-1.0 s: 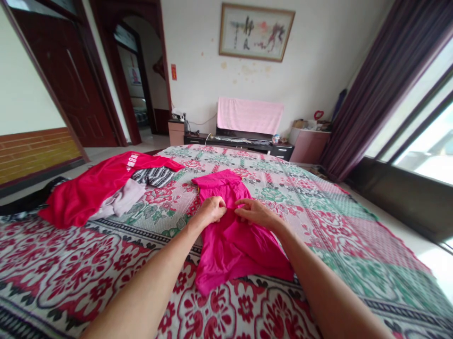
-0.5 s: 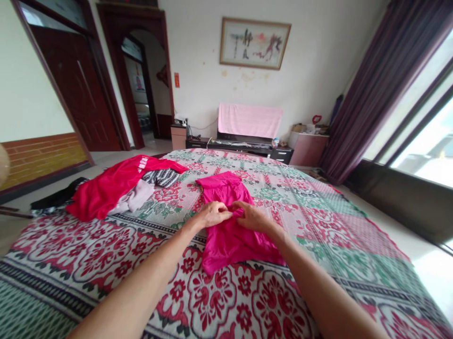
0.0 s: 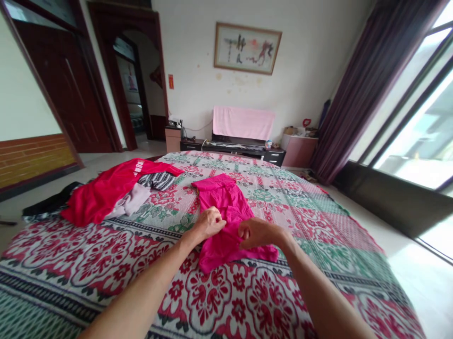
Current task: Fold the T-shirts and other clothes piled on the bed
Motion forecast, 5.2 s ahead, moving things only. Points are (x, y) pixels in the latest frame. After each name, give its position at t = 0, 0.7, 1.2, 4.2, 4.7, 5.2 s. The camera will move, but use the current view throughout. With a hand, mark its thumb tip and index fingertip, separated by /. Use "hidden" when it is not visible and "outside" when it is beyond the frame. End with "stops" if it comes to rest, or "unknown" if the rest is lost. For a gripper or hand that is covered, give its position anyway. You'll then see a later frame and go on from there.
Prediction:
left hand: (223, 221)/(220, 227) (227, 229)/(225, 227) (233, 231)/(232, 215) (204, 184)/(204, 182) (201, 196)/(206, 190) (207, 194)/(208, 188)
right hand: (244, 247)/(241, 240) (259, 229)/(256, 234) (265, 237)/(274, 241) unknown

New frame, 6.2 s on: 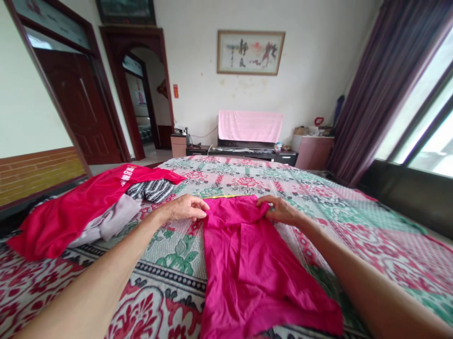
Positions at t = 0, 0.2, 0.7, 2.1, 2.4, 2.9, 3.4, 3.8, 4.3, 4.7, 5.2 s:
left hand: (205, 217)/(209, 213) (209, 223)/(214, 222) (209, 227)/(208, 228) (202, 214)/(207, 211) (198, 226)/(200, 226) (203, 224)/(207, 220) (208, 231)/(197, 230) (207, 217)/(199, 218) (212, 228)/(211, 227) (210, 225)/(210, 226) (211, 231)/(213, 231)
right hand: (268, 212)/(257, 207) (267, 212)/(255, 210) (269, 219)/(254, 214) (253, 212)/(246, 204) (254, 213)/(248, 205) (254, 213)/(248, 205) (269, 201)/(265, 202) (268, 222)/(263, 219) (262, 200)/(264, 208) (258, 196)/(258, 203) (262, 206)/(256, 203)

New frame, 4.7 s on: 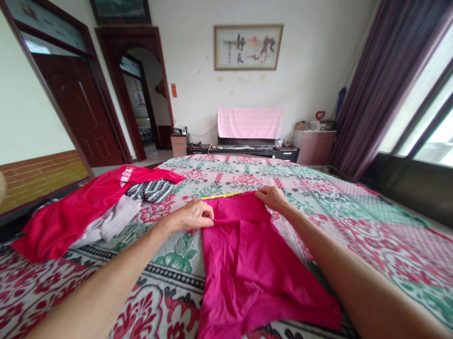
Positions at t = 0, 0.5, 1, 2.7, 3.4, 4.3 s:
magenta T-shirt with yellow print: (248, 260) (249, 263) (246, 262) (246, 262) (246, 260) (239, 239)
left hand: (209, 224)/(209, 225) (210, 230)/(212, 230) (206, 218)/(207, 219) (208, 233)/(213, 232) (205, 206)/(197, 212) (210, 194)/(208, 189)
right hand: (257, 194)/(257, 200) (261, 203)/(256, 200) (267, 208)/(255, 211) (270, 227)/(260, 220) (260, 201)/(264, 208) (252, 187)/(254, 186)

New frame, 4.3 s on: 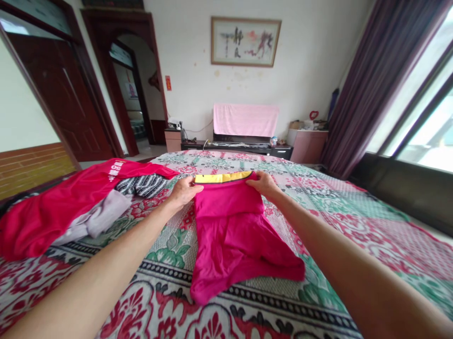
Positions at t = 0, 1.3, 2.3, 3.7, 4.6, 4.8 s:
magenta T-shirt with yellow print: (234, 234) (243, 250) (238, 253) (241, 246) (247, 261) (235, 260)
left hand: (205, 189)/(203, 184) (192, 249)/(211, 253) (223, 264)/(225, 221) (188, 276)/(207, 265) (196, 224)/(198, 226) (200, 227)/(197, 231)
right hand: (247, 183)/(249, 182) (298, 241)/(280, 243) (251, 239)/(241, 218) (302, 267)/(278, 252) (286, 212)/(285, 221) (268, 217)/(270, 227)

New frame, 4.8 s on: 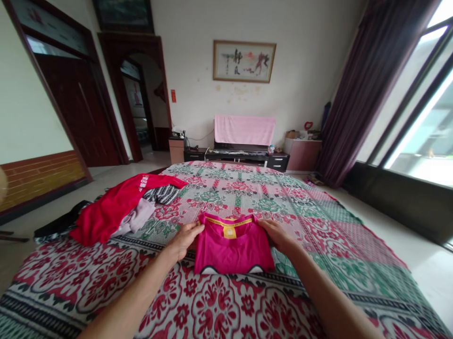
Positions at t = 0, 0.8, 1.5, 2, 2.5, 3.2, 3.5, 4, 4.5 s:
magenta T-shirt with yellow print: (232, 247) (231, 245) (232, 242) (235, 237) (239, 240) stops
left hand: (209, 224)/(206, 228) (209, 223)/(206, 227) (208, 228)/(208, 220) (209, 234)/(212, 216) (210, 240)/(216, 228) (208, 231)/(207, 236) (216, 235)/(210, 243) (216, 240)/(213, 247) (219, 240)/(215, 245)
right hand: (255, 218)/(257, 226) (254, 224)/(254, 224) (256, 227)/(254, 216) (259, 228)/(256, 221) (258, 222)/(257, 212) (254, 209)/(251, 201) (264, 224)/(268, 236) (256, 220)/(264, 229) (254, 230)/(255, 224)

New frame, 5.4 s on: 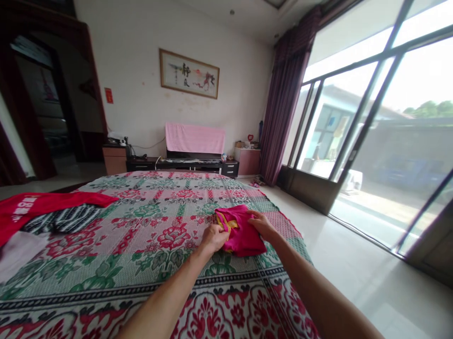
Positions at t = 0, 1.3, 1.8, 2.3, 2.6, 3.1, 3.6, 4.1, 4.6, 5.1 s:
magenta T-shirt with yellow print: (239, 230) (252, 217) (242, 216) stops
red shirt with white lettering: (32, 207) (32, 207) (32, 207) (32, 207) (32, 207) (32, 207) (32, 207) (32, 207) outside (14, 224)
left hand: (229, 232)/(225, 241) (236, 229)/(239, 223) (147, 248)/(156, 244) (101, 262)/(116, 257) (102, 259)/(116, 254) (102, 259)/(116, 253) (102, 258)/(116, 252) (103, 258)/(117, 252) outside (40, 245)/(50, 241)

